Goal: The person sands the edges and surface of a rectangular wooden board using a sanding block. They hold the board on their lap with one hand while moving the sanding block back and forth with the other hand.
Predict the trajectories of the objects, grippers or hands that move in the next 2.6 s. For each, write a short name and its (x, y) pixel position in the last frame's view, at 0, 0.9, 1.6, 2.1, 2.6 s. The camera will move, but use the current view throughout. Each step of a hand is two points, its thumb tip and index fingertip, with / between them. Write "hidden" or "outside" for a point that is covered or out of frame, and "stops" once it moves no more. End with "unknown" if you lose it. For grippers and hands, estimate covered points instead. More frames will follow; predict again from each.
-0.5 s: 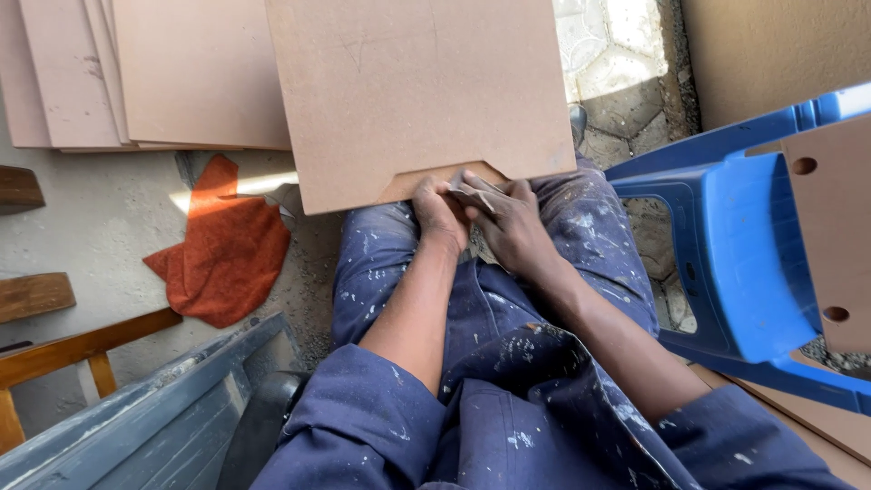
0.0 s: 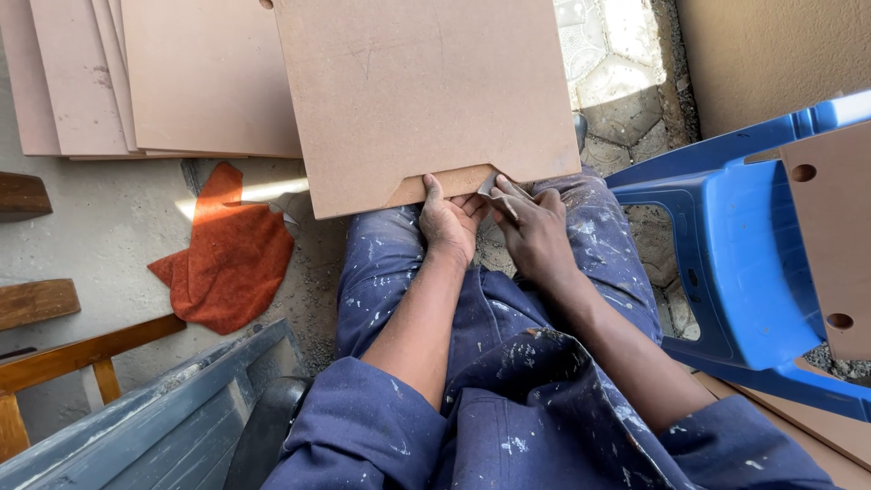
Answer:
folded piece of sandpaper: (494, 192) (555, 181) (546, 195) (550, 206) (522, 206)
left hand: (422, 169)/(461, 174) (511, 169)/(512, 176) (507, 163)/(507, 171) (499, 167)/(507, 168) (488, 182)/(497, 189)
right hand: (489, 214)/(487, 194) (539, 203)/(577, 159) (524, 203)/(555, 195) (535, 203)/(560, 199) (516, 208)/(536, 204)

